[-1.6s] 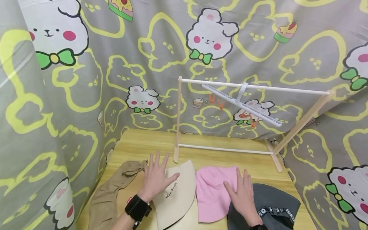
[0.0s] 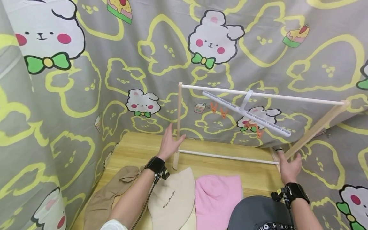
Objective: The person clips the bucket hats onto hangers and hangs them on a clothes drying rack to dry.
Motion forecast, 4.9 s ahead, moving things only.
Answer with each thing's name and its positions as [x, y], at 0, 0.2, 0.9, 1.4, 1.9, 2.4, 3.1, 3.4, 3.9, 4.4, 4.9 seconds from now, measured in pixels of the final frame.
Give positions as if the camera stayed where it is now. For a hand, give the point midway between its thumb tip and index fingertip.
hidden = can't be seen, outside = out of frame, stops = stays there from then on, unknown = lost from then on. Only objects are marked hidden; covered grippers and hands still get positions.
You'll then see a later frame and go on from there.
wooden drying rack with white rails: [260, 95] [260, 95] [260, 95] [260, 95] [254, 96] [246, 95] [228, 94] [222, 93] [212, 91] stops
pale blue hanger with orange clips: [243, 112] [243, 112] [243, 112] [245, 112] [236, 113] [230, 113] [214, 111] [207, 110] [199, 108] stops
left hand: [178, 129] [178, 127] [184, 124] [181, 126] [176, 127] [170, 127] [156, 125] [151, 124] [145, 124] stops
right hand: [294, 153] [294, 151] [298, 144] [302, 143] [302, 146] [296, 146] [280, 145] [274, 143] [265, 140] stops

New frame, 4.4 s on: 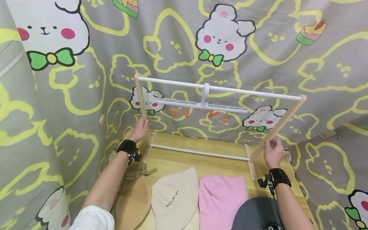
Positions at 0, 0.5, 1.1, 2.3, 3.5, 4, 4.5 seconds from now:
pale blue hanger with orange clips: [204, 105] [204, 104] [203, 104] [204, 105] [196, 104] stops
brown sun hat: [132, 200] [132, 200] [132, 200] [132, 200] [125, 199] [123, 196] [124, 184]
left hand: [148, 120] [148, 119] [134, 130] [136, 173] [122, 175] [121, 170] [134, 158]
right hand: [271, 140] [271, 139] [219, 136] [168, 112] [169, 122] stops

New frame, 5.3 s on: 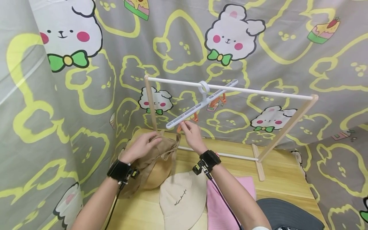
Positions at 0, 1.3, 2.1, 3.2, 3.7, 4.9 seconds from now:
brown sun hat: [152, 164] [164, 156] [167, 154] [166, 157] [173, 155] [157, 146]
left hand: [162, 140] [173, 131] [174, 130] [173, 126] [169, 134] [195, 115]
right hand: [179, 126] [179, 125] [179, 127] [179, 127] [198, 139] [201, 175]

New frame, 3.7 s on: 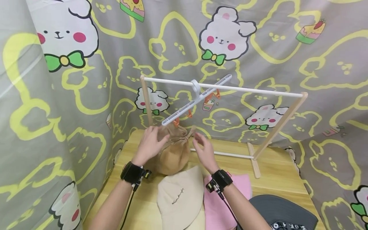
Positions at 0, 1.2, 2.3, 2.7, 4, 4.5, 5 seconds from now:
pale blue hanger with orange clips: [198, 99] [199, 98] [201, 101] [202, 102] [203, 103] [204, 102] [206, 104]
brown sun hat: [170, 152] [156, 141] stops
cream bucket hat with black lining: [181, 197] [183, 194] [178, 196] [183, 185] [196, 159] [194, 157] [186, 156]
left hand: [165, 133] [191, 113] [196, 112] [199, 114] stops
right hand: [194, 138] [198, 173] [190, 177] [198, 162] [199, 133] [198, 129] [198, 128]

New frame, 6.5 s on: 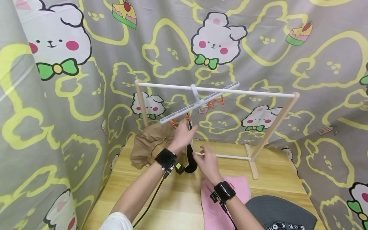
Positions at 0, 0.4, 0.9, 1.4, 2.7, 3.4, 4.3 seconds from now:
pink bucket hat: [222, 204] [222, 204] [222, 202] [220, 201] [219, 190] [218, 177] [211, 159]
left hand: [193, 121] [203, 122] [212, 107] [216, 105] [219, 110] [217, 115] [218, 117]
right hand: [198, 150] [227, 167] [243, 187] [241, 190] [236, 171] [233, 155] [225, 131]

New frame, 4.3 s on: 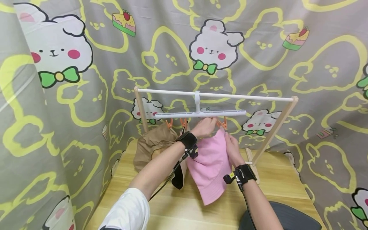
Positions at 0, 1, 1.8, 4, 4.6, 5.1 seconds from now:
pink bucket hat: [209, 164] [209, 157] [210, 152] stops
dark gray bucket hat: [286, 218] [286, 218] [286, 218] [275, 215] [262, 203] [258, 192]
left hand: [217, 122] [223, 124] [217, 122] [229, 117] [228, 120] [228, 122]
right hand: [225, 136] [220, 126] [225, 138] [309, 220] [275, 179] [253, 157]

